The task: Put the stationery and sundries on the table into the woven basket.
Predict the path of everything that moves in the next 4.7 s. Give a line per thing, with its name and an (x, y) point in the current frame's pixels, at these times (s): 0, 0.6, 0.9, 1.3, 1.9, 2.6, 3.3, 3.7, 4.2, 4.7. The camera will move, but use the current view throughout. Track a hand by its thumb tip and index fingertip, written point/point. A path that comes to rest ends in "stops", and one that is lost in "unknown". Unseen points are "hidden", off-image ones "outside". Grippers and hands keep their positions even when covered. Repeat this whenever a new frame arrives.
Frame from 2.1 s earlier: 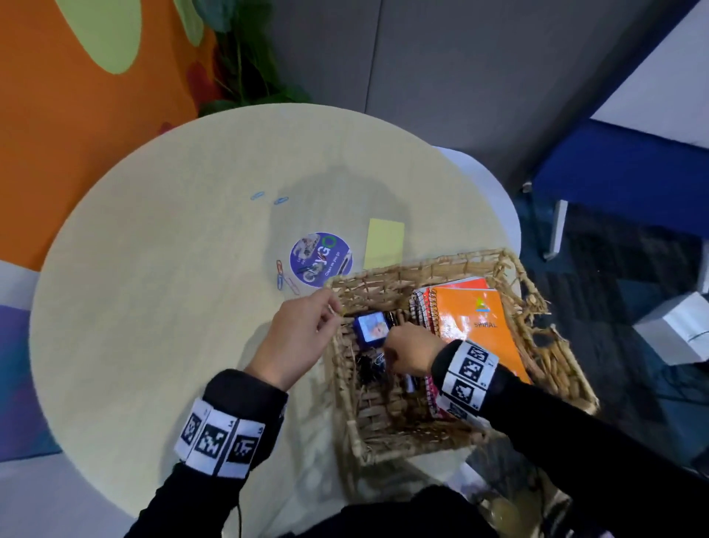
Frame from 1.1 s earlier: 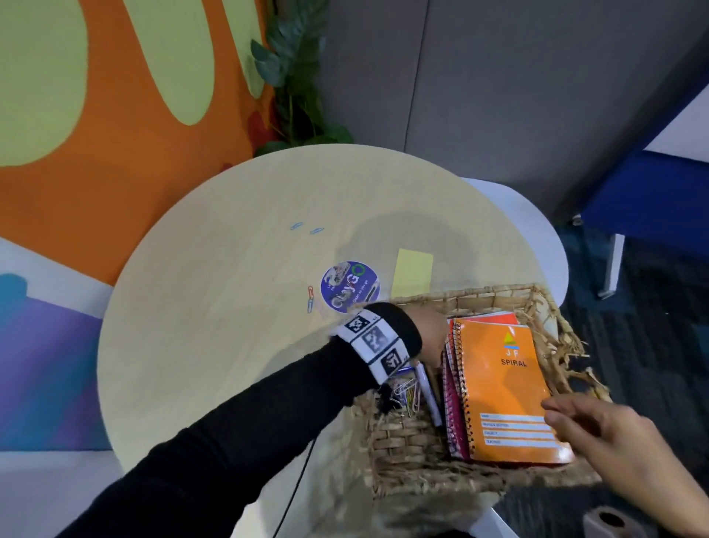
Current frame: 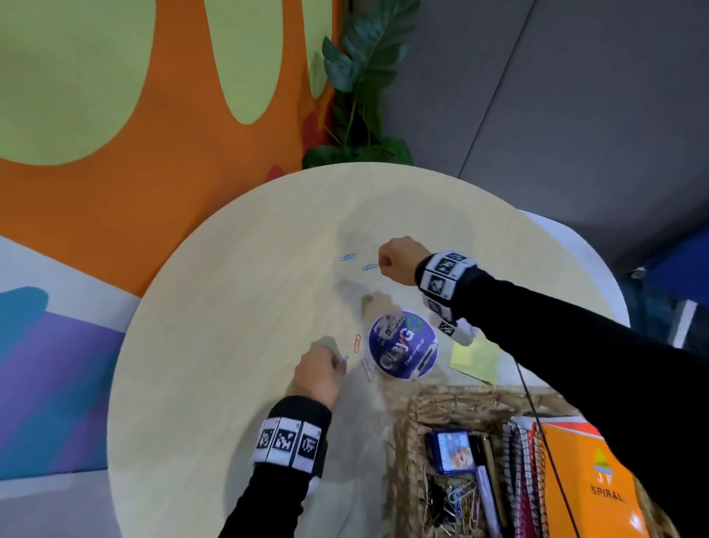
yellow sticky note: (476, 357) (476, 357) (476, 357) (476, 357) (476, 357) (476, 357) (476, 357) (476, 355) (471, 358) (587, 350)
blue paper clip: (345, 359) (312, 369) (340, 373) hidden hidden hidden hidden hidden hidden hidden
left hand: (342, 360)/(341, 367) (314, 373)/(311, 380) (340, 378)/(336, 384) (403, 390)/(397, 395) (474, 499)/(483, 510) (534, 457)/(524, 455) (363, 361)/(354, 367) (342, 376)/(336, 378) (344, 375)/(340, 375) (490, 471)/(493, 471)
right hand: (386, 265)/(385, 269) (369, 264)/(374, 262) (392, 260)/(395, 263) (483, 464)/(479, 472) (546, 487)/(551, 490) outside (519, 324)/(520, 319) (497, 348)/(448, 324) (490, 352)/(449, 333) (585, 359)/(598, 324)

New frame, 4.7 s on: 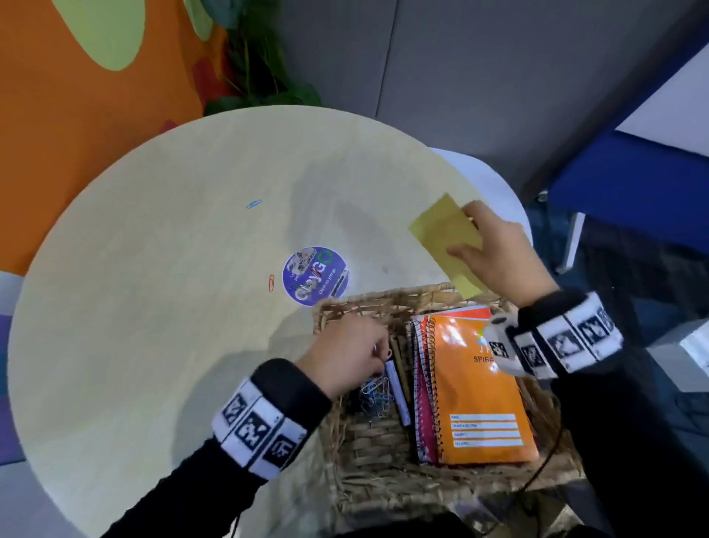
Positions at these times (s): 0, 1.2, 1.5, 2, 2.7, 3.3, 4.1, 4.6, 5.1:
yellow sticky note: (450, 242) (350, 328) (356, 325) (370, 321) stops
red paper clip: (271, 283) (271, 283) (271, 283) (246, 300) (203, 330) hidden hidden hidden hidden
left hand: (381, 356)/(384, 356) (214, 446)/(218, 453) (238, 330)/(242, 334) (268, 275)/(265, 281) (206, 330)/(197, 331) (244, 333)/(235, 330) (352, 391)/(375, 391) (403, 414)/(395, 407) (288, 272)/(291, 273)
right hand: (449, 249)/(457, 218) (368, 324)/(355, 319) (355, 319)/(360, 303) (334, 244)/(332, 244) (256, 201)/(259, 202) (311, 246)/(303, 249) (410, 372)/(406, 364) (473, 429)/(463, 413) (422, 317)/(417, 314)

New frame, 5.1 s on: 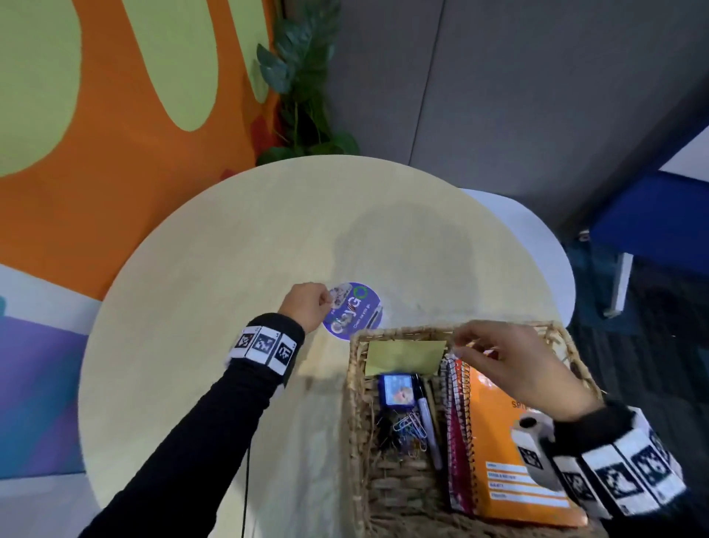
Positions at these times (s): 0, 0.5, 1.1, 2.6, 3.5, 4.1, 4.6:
woven basket: (474, 433) (474, 433) (474, 433) (474, 433) (440, 394) (210, 273) (178, 286)
yellow sticky note: (404, 357) (404, 357) (404, 357) (404, 357) (350, 323) (132, 270) (113, 301)
left hand: (326, 305)/(329, 306) (329, 310)/(328, 312) (289, 361)/(284, 364) (421, 425)/(414, 425) (311, 403)/(306, 390) (107, 336)/(110, 339) (105, 343)/(107, 353)
right hand: (455, 354)/(450, 350) (360, 280)/(364, 281) (348, 310)/(349, 289) (612, 505)/(618, 515) (583, 424)/(574, 432) (323, 210)/(324, 219) (265, 209)/(270, 213)

